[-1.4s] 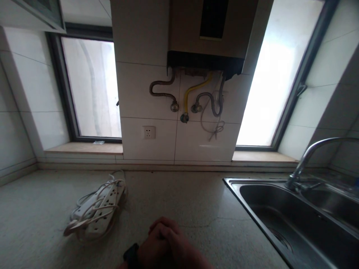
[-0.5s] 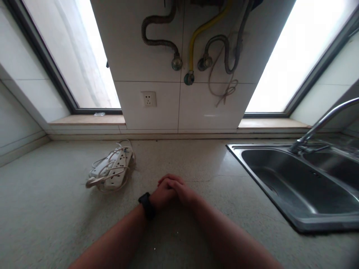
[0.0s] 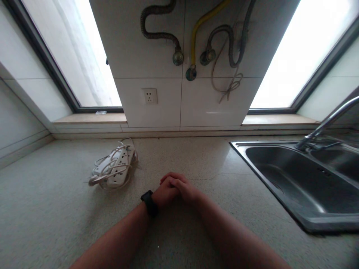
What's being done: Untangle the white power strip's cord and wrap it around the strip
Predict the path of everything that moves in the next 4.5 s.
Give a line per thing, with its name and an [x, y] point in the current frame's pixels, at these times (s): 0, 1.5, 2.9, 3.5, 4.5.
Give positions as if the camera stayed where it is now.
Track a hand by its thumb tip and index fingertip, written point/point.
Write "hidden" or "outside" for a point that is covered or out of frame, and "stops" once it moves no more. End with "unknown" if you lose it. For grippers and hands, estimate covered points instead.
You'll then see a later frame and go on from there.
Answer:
left hand: [182, 190]/[185, 186] [182, 194]/[189, 193] unknown

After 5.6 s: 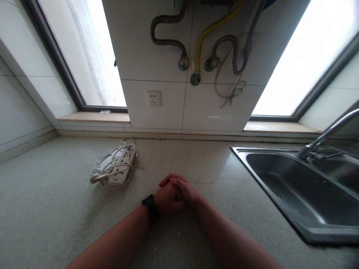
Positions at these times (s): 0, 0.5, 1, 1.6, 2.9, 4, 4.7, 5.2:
white power strip with cord: [121, 165] [121, 165] [121, 165] [121, 165] [129, 157] [156, 162] stops
left hand: [181, 202]/[185, 206] [182, 202]/[182, 207] [182, 203]/[187, 206] [182, 202]/[186, 206] [136, 165]/[130, 154] [154, 160]/[165, 160] stops
right hand: [170, 181]/[163, 186] [171, 181]/[163, 185] [171, 181]/[163, 186] [171, 179]/[164, 185] [168, 178]/[165, 182] [175, 176]/[171, 165] [175, 185]/[167, 170] [179, 192]/[178, 189]

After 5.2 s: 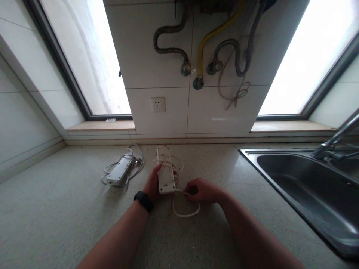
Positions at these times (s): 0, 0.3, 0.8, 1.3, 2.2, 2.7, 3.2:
white power strip with cord: [165, 170] [160, 167] [156, 166] [157, 165] [166, 173] [169, 175] [170, 171]
left hand: [162, 164]/[172, 167] [155, 162]/[168, 163] [151, 161]/[160, 159] [152, 161]/[162, 161] [162, 168]/[175, 168] [164, 168]/[178, 171] [166, 168]/[177, 167]
right hand: [190, 200]/[188, 197] [193, 183]/[194, 183] [204, 163]/[206, 163] [208, 163]/[206, 162] [189, 179]/[189, 166] [184, 181]/[183, 173] [186, 187]/[182, 169]

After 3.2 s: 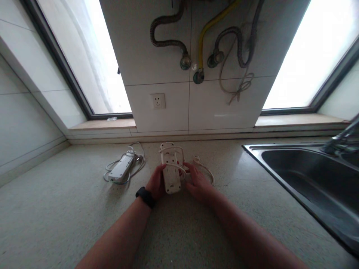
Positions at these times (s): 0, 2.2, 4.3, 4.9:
white power strip with cord: [171, 168] [171, 163] [175, 162] [186, 164]
right hand: [187, 184]/[183, 165] [184, 175]/[190, 182] unknown

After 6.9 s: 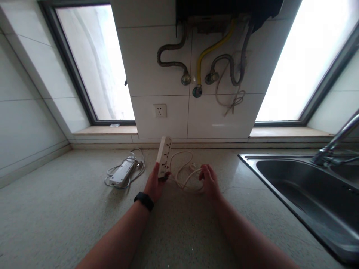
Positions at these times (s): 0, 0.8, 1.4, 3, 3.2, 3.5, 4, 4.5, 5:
white power strip with cord: [164, 157] [149, 169] [148, 167] [155, 181] [154, 184] [156, 181] [152, 185] [154, 187] [155, 192]
left hand: [158, 163]/[165, 164] [150, 169]/[159, 167] [147, 173]/[158, 170] unknown
right hand: [204, 166]/[201, 172] [205, 182]/[206, 186] [209, 186]/[202, 184] [213, 188]/[213, 186] [212, 188]/[210, 185] [215, 190]/[212, 187] [207, 198]/[206, 196] [193, 195]/[193, 193] [191, 192]/[193, 191]

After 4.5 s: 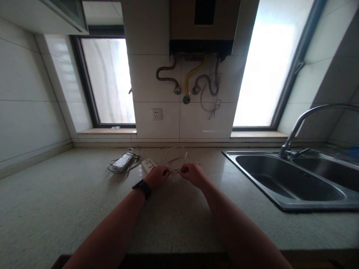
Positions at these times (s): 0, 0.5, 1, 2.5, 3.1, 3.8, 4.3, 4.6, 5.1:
left hand: [170, 174]/[171, 175] [174, 176]/[174, 178] [172, 175]/[172, 177] [172, 174]/[172, 174] [174, 178]/[171, 179] [176, 181]/[169, 188] [176, 180]/[171, 186] stops
right hand: [181, 173]/[182, 173] [180, 171]/[182, 171] [200, 176]/[194, 169] [175, 173]/[176, 172] [191, 166]/[189, 168] [192, 174]/[192, 168] [191, 171]/[197, 172] [193, 166]/[198, 171] [201, 154]/[198, 164]

